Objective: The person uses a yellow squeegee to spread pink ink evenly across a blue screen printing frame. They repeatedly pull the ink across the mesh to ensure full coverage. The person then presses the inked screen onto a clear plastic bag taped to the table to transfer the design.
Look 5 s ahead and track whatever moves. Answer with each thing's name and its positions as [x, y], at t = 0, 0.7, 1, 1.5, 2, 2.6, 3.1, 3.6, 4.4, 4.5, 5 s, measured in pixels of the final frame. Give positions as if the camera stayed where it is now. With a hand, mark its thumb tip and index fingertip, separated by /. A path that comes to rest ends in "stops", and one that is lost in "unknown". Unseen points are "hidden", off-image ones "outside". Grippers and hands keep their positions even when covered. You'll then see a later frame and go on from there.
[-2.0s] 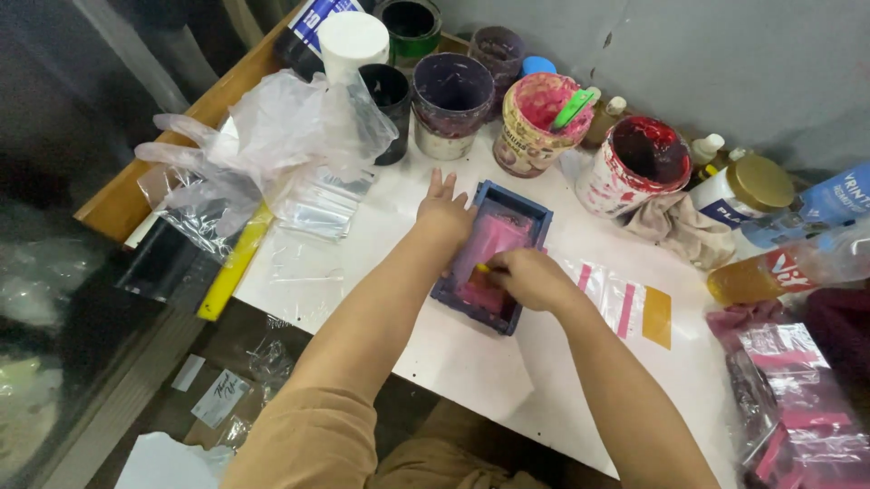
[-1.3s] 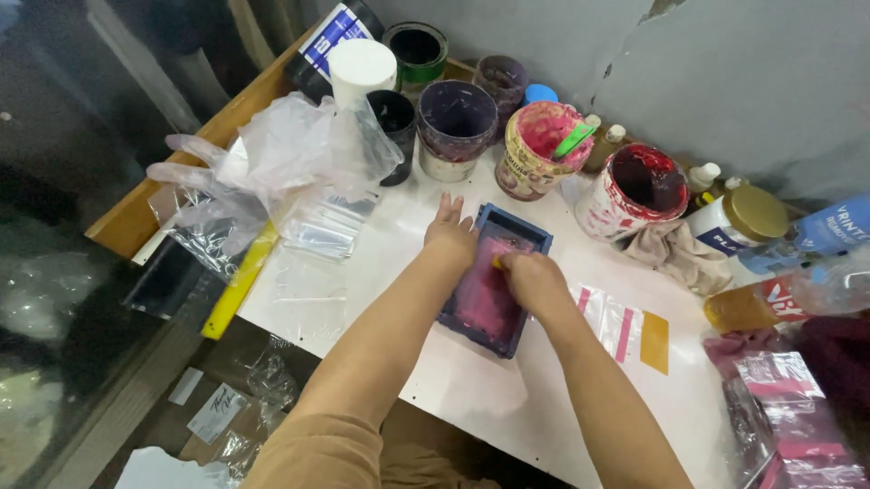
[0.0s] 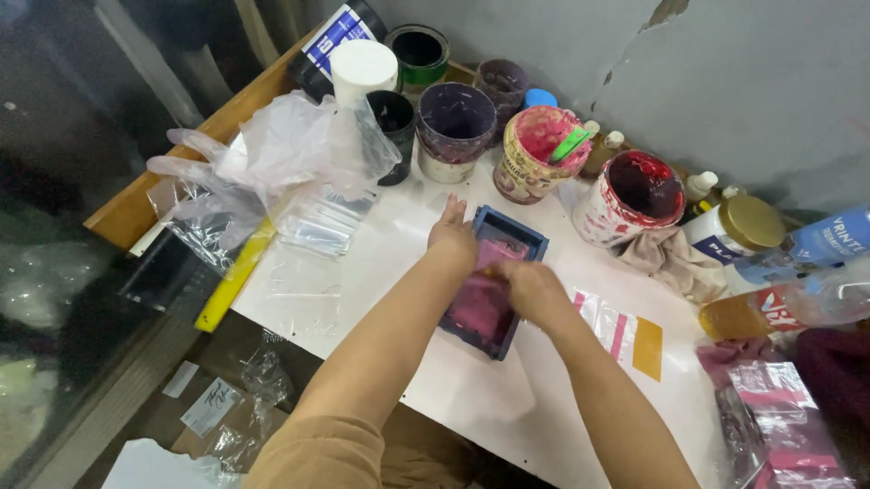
yellow squeegee: [491, 272] [473, 304] [506, 238] [473, 312] [478, 306] [483, 274] [506, 243] [475, 305] [470, 310] [492, 285] [500, 239]
right hand: [508, 276]/[491, 276] [488, 318]/[478, 309] [509, 247]/[502, 240] [480, 323]/[473, 312] [488, 312]/[470, 308] [484, 277]/[478, 278] [513, 250]/[508, 238] [488, 320]/[481, 318] [485, 320]/[476, 317] [491, 297]/[486, 290] [508, 244]/[501, 243]

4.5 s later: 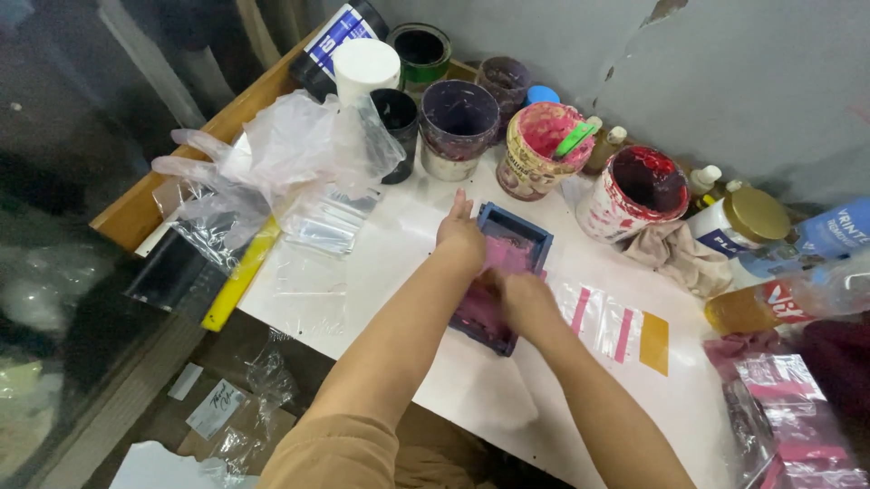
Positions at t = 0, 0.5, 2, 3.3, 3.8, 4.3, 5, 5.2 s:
yellow squeegee: [495, 281] [503, 235] [498, 247] [479, 332] stops
left hand: [459, 255]/[473, 238] [462, 249]/[476, 235] [453, 249]/[472, 236] [441, 255]/[430, 242] [475, 264]/[452, 241] [469, 263]/[457, 251] stops
right hand: [494, 293]/[489, 287] [510, 240]/[503, 239] [509, 249]/[501, 249] [538, 329]/[533, 316] [543, 335]/[543, 322] stops

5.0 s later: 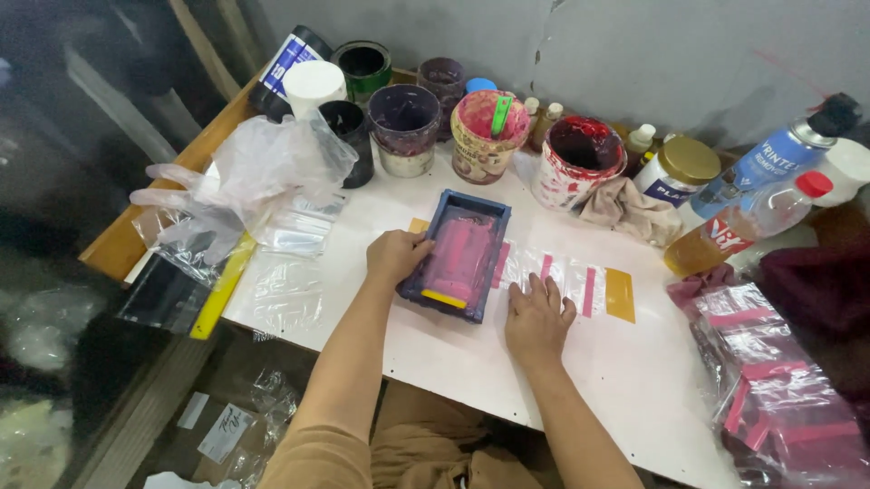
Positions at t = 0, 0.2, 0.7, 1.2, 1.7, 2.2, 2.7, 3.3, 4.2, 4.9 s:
blue screen printing frame: [455, 255] [456, 255] [454, 255] [455, 257] [455, 254] [456, 254] [457, 253] [455, 249] [369, 256] [364, 250]
left hand: [433, 244]/[426, 238] [431, 244]/[424, 238] [430, 243]/[424, 238] [430, 245]/[424, 239] [430, 244]/[424, 238] [430, 244]/[423, 237] [430, 243]/[424, 237] [428, 241]/[423, 236] [340, 248]/[339, 242] [332, 240]/[330, 235]

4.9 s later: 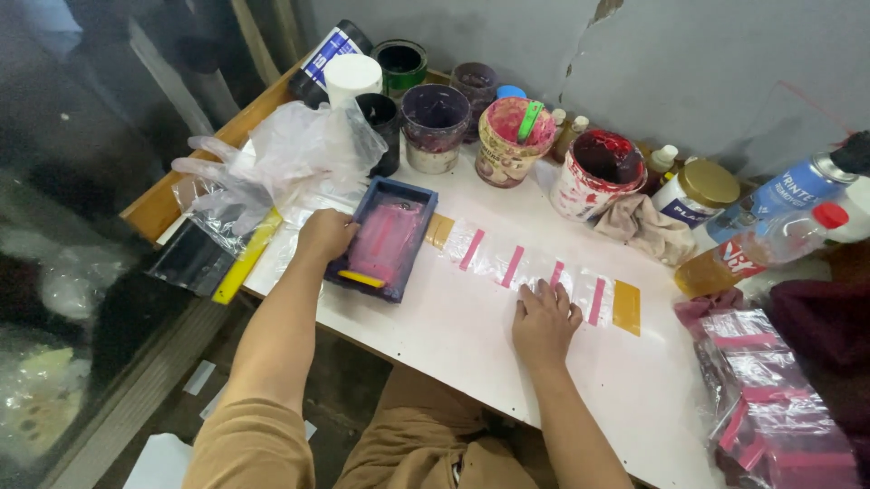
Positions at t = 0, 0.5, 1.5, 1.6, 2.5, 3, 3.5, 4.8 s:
clear plastic bag strip with pink stripes: [533, 273] [533, 273] [533, 271] [533, 271] [546, 261] [552, 277] [552, 277] [811, 415]
left hand: [355, 226]/[353, 222] [409, 208]/[407, 208] [456, 227]/[460, 203] [457, 225]/[462, 203] [459, 218]/[459, 191] [477, 242]/[467, 228] [475, 236]/[474, 236] [785, 287]/[804, 296]
right hand: [523, 304]/[522, 291] [596, 293]/[596, 285] [613, 291]/[614, 287] [614, 291]/[614, 289] [632, 283]/[628, 284] [632, 282]/[631, 275] [623, 283]/[626, 272] outside

